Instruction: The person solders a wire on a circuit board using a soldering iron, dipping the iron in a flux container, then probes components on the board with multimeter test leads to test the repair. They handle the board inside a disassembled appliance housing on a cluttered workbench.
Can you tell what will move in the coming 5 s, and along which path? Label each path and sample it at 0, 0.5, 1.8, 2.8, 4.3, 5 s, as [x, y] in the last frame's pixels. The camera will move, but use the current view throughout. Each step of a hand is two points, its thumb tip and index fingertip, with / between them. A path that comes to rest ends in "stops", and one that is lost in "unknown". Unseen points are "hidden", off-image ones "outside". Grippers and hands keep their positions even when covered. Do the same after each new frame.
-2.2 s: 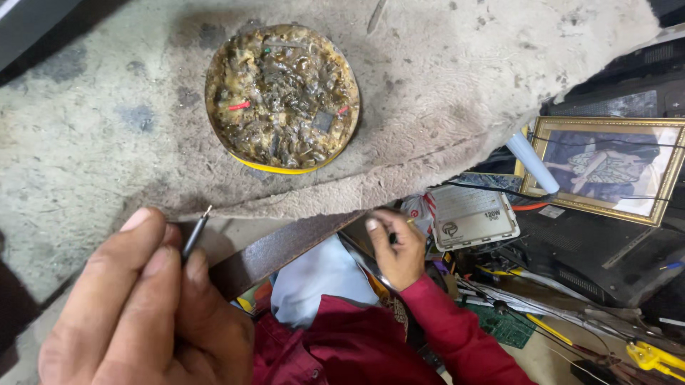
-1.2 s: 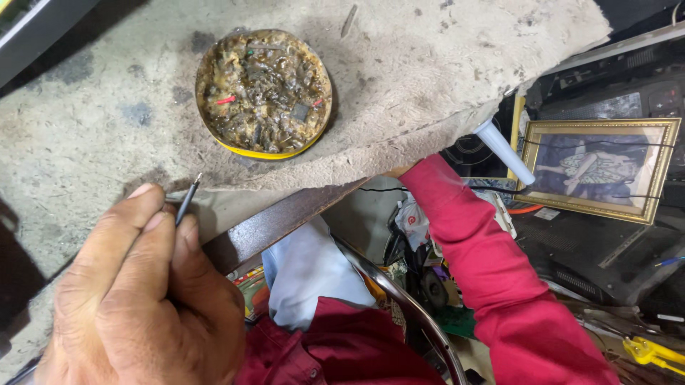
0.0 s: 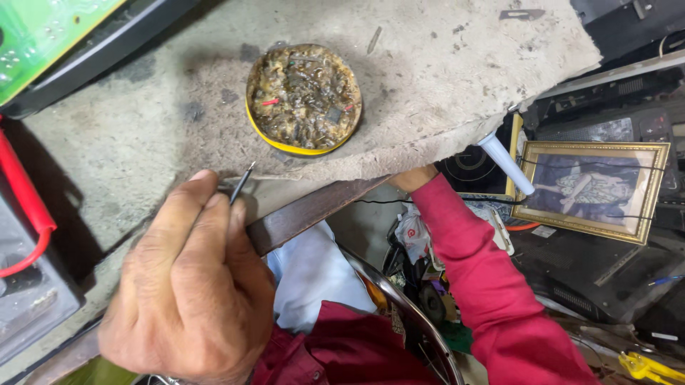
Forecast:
black multimeter lead with bare tip: [241, 185] [247, 183] [251, 190] [276, 296] [268, 217] [265, 216]
left hand: [217, 216]/[210, 206] [228, 195]/[220, 195] [240, 205]/[229, 210] [259, 308]/[243, 326] [252, 228]/[231, 235] [253, 230]/[224, 232]
right hand: [357, 147]/[356, 121] [393, 144]/[397, 122] [387, 152]/[389, 146] [404, 204]/[401, 194] [406, 152]/[408, 147] [393, 147]/[387, 136]

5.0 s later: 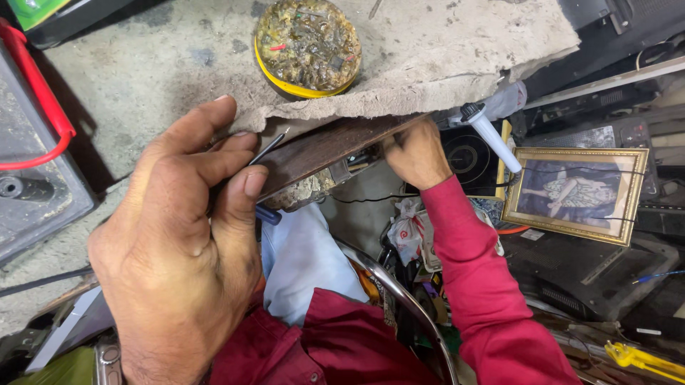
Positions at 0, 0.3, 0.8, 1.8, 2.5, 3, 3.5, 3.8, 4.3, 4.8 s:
right hand: [387, 134]/[381, 124] [378, 132]/[374, 117] [367, 128]/[372, 103] [381, 116]/[381, 100] [374, 146]/[378, 143] [365, 131]/[372, 110] [384, 128]/[394, 125] [369, 88]/[368, 67] [386, 125]/[381, 111] [387, 137]/[396, 120]

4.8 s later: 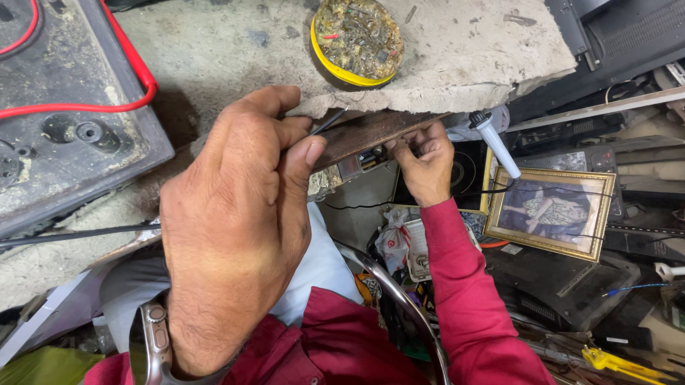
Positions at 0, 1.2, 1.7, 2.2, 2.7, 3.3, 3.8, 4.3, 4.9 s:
left hand: [315, 141]/[295, 130] [312, 145]/[294, 133] [312, 144]/[297, 130] [313, 132]/[291, 130] [310, 124]/[288, 123] [317, 139]/[290, 113] [316, 143]/[286, 116] [315, 139]/[286, 105] [313, 145]/[288, 129]
right hand: [394, 141]/[404, 125] [427, 154]/[420, 151] [399, 123]/[394, 112] [402, 131]/[399, 116] [398, 128]/[401, 114] [321, 96]/[321, 75] [317, 132]/[320, 112] [291, 110]/[296, 91] [353, 146]/[351, 138]

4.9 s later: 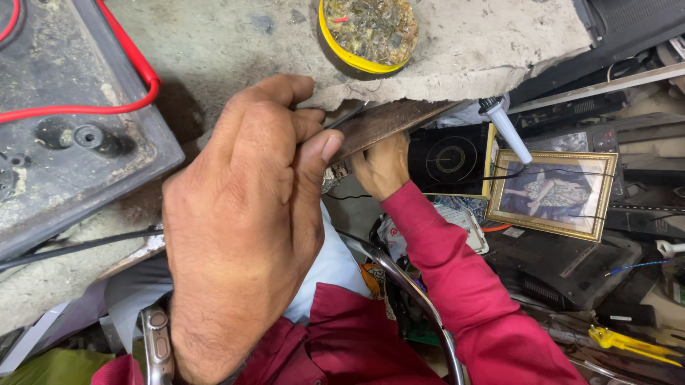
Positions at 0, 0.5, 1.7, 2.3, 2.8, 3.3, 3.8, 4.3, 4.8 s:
black multimeter lead with bare tip: [345, 118] [345, 113] [331, 173] [305, 241] [297, 213] [287, 190] [278, 182] [290, 166] [342, 128]
left hand: [331, 138]/[304, 122] [331, 133]/[310, 123] [318, 191]/[299, 149] [256, 275]/[281, 222] [272, 212]/[276, 172] [282, 182]/[277, 152] [280, 174]/[270, 158] [292, 174]/[271, 169] [332, 158]/[315, 136]
right hand: [356, 136]/[355, 127] [400, 126]/[396, 114] [415, 117]/[421, 91] [416, 135]/[422, 111] [413, 135]/[419, 113] [414, 118]/[418, 98] [408, 120]/[411, 102] [406, 120]/[406, 103] [385, 187]/[383, 189]

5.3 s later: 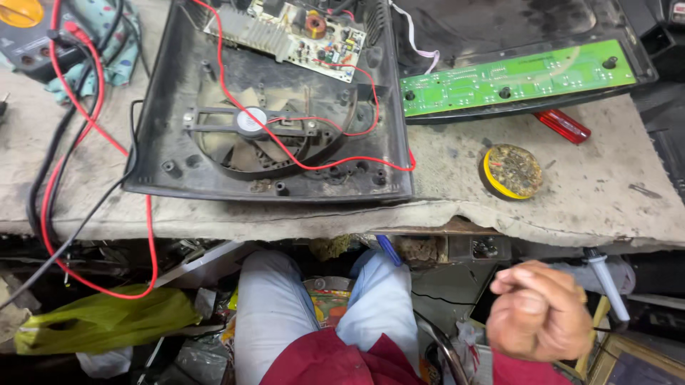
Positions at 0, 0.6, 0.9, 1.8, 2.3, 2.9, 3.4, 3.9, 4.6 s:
black multimeter lead with bare tip: [359, 160] outside outside [287, 4] outside outside outside outside [254, 40]
red multimeter probe: [411, 156] [414, 140] outside [302, 9] [296, 7] [284, 64] [290, 224] outside outside
black appliance housing with fan and circuit board: [278, 96] [278, 96] [278, 96] [278, 96] [278, 96] [278, 96] [302, 131] [260, 77] [260, 77]
left hand: [200, 290]/[183, 276] outside outside [279, 2]/[303, 8] outside outside outside outside [250, 25]/[267, 17]
right hand: [530, 292]/[525, 271] [424, 142]/[415, 119] [503, 28]/[525, 9] [320, 40]/[315, 6] [314, 44]/[305, 1] [293, 141]/[283, 91] [318, 256]/[299, 237] [405, 27]/outside [329, 17]/[326, 16]

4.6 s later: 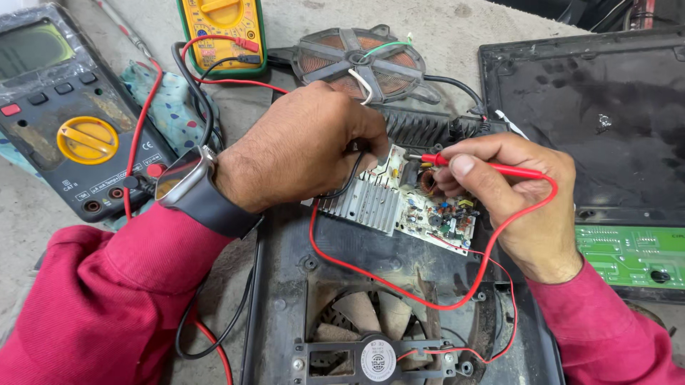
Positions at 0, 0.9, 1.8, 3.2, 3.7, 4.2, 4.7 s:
red multimeter probe: [482, 167] [437, 183] [431, 180] [416, 180] stops
left hand: [352, 153]/[375, 147] [348, 158]/[368, 160] [349, 165]/[376, 145] [370, 156]/[386, 139] stops
right hand: [454, 162]/[445, 153] [419, 193]/[416, 171] [415, 189]/[411, 169] stops

